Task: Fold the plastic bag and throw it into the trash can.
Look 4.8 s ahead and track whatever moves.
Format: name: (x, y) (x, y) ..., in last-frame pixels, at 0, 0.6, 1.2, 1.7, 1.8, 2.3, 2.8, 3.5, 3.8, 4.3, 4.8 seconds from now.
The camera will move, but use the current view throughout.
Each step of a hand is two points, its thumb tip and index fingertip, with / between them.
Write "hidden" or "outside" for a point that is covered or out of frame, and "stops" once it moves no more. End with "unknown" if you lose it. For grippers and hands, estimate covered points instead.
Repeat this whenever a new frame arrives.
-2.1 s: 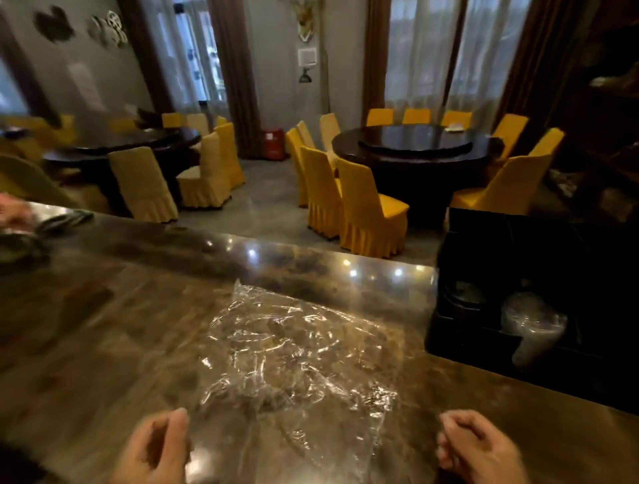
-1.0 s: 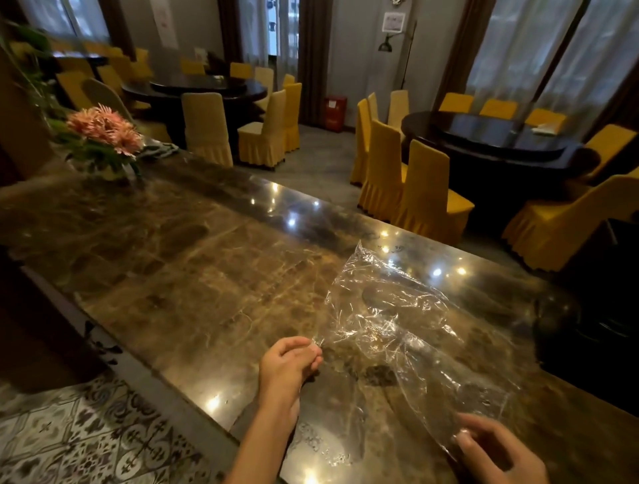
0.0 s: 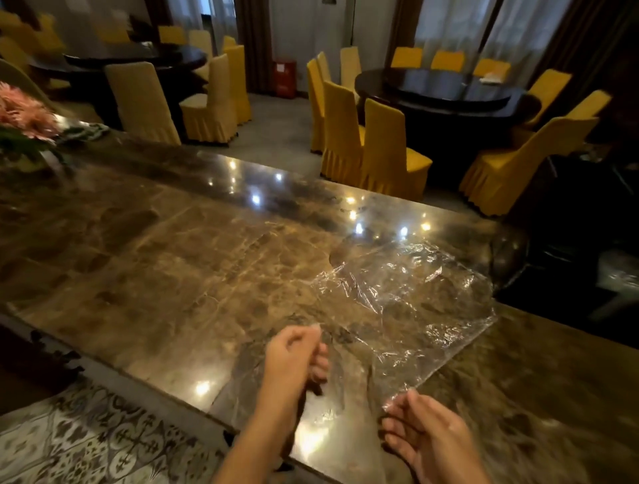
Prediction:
clear plastic bag: (409, 309) (392, 312) (378, 320) (410, 327) (409, 327) (451, 376) (452, 383) (437, 380) (443, 384) (454, 383) (459, 385)
left hand: (324, 329)/(323, 346) (289, 284)/(292, 294) (318, 353)/(318, 374) (397, 406)/(367, 379) (390, 401)/(365, 379) (425, 310)/(447, 292) (444, 311)/(436, 279) (446, 335)/(437, 302) (471, 337)/(464, 306) (436, 398)/(429, 361) (459, 409)/(456, 364)
right hand: (400, 395)/(390, 411) (392, 417)/(389, 432) (471, 387)/(467, 412) (405, 405)/(402, 427) (417, 413)/(418, 438) (564, 462)/outside (634, 387)/(633, 410) (536, 355)/(552, 335) (483, 343)/(488, 315) (464, 403)/(478, 367) (463, 408)/(476, 368)

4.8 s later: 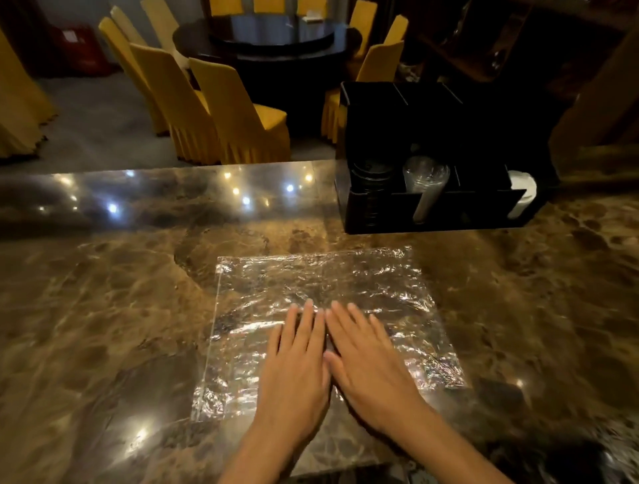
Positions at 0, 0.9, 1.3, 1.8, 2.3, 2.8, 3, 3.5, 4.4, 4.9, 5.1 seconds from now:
clear plastic bag: (324, 329) (317, 328) (325, 328) (308, 329) (307, 328) (262, 331) (253, 333) (256, 316) (246, 290) (236, 285) (238, 285)
left hand: (328, 351)/(319, 310) (301, 328)/(283, 299) (260, 313)/(243, 287) (351, 295)/(335, 270) (343, 289)/(328, 265) (215, 302)/(243, 298) (256, 382)/(239, 350) (191, 315)/(195, 295) (190, 361)/(199, 330) (183, 372)/(198, 332) (215, 355)/(219, 347)
right hand: (328, 350)/(332, 307) (383, 280)/(387, 254) (444, 281)/(438, 276) (412, 297)/(392, 297) (379, 291)/(370, 278) (267, 281)/(269, 245) (256, 287)/(258, 254) (242, 314)/(245, 278) (207, 307)/(209, 272) (193, 305)/(195, 272) (195, 302)/(196, 271)

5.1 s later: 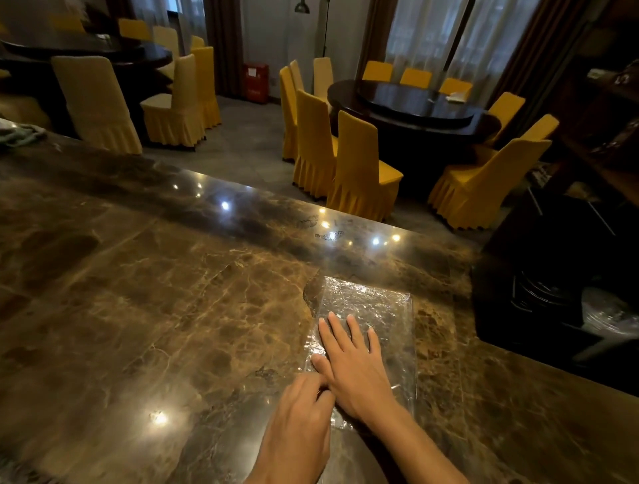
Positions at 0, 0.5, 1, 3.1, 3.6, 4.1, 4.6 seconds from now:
clear plastic bag: (362, 352) (363, 359) (358, 355) (419, 410) (413, 405) (365, 401) (368, 398)
left hand: (321, 417)/(331, 413) (315, 435)/(335, 401) (414, 463)/(409, 467) (426, 416)/(418, 369) (433, 410)/(419, 362) (412, 386)/(417, 370) (318, 353)/(334, 341)
right hand: (317, 350)/(322, 316) (384, 306)/(387, 284) (385, 308)/(387, 285) (490, 454)/(470, 439) (469, 438)/(462, 429) (405, 427)/(399, 377) (349, 439)/(352, 385)

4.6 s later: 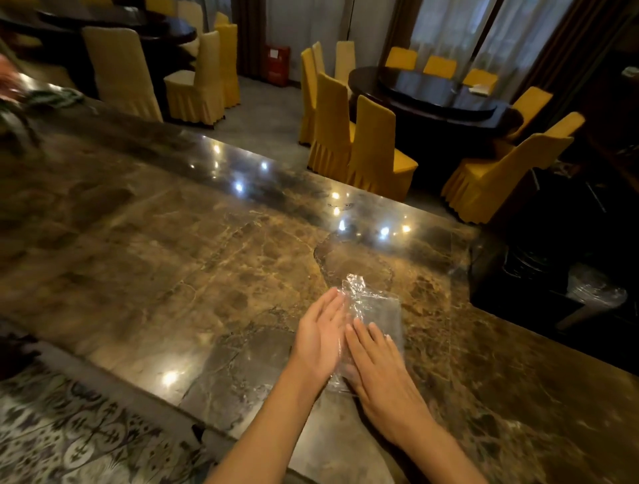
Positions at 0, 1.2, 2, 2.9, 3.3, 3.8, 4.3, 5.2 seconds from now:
clear plastic bag: (365, 337) (363, 340) (366, 345) (363, 347) (366, 342) (366, 337) (491, 429) outside
left hand: (325, 298)/(339, 291) (340, 375)/(347, 383) (373, 393)/(376, 393) (368, 396)/(379, 389) (367, 391)/(375, 387) (352, 371)/(372, 372) (472, 416)/(449, 401) outside
right hand: (346, 366)/(352, 325) (336, 396)/(336, 336) (366, 310)/(353, 286) (340, 302)/(324, 279) (422, 301)/(412, 298) (383, 355)/(391, 350) (524, 454)/(526, 437) outside

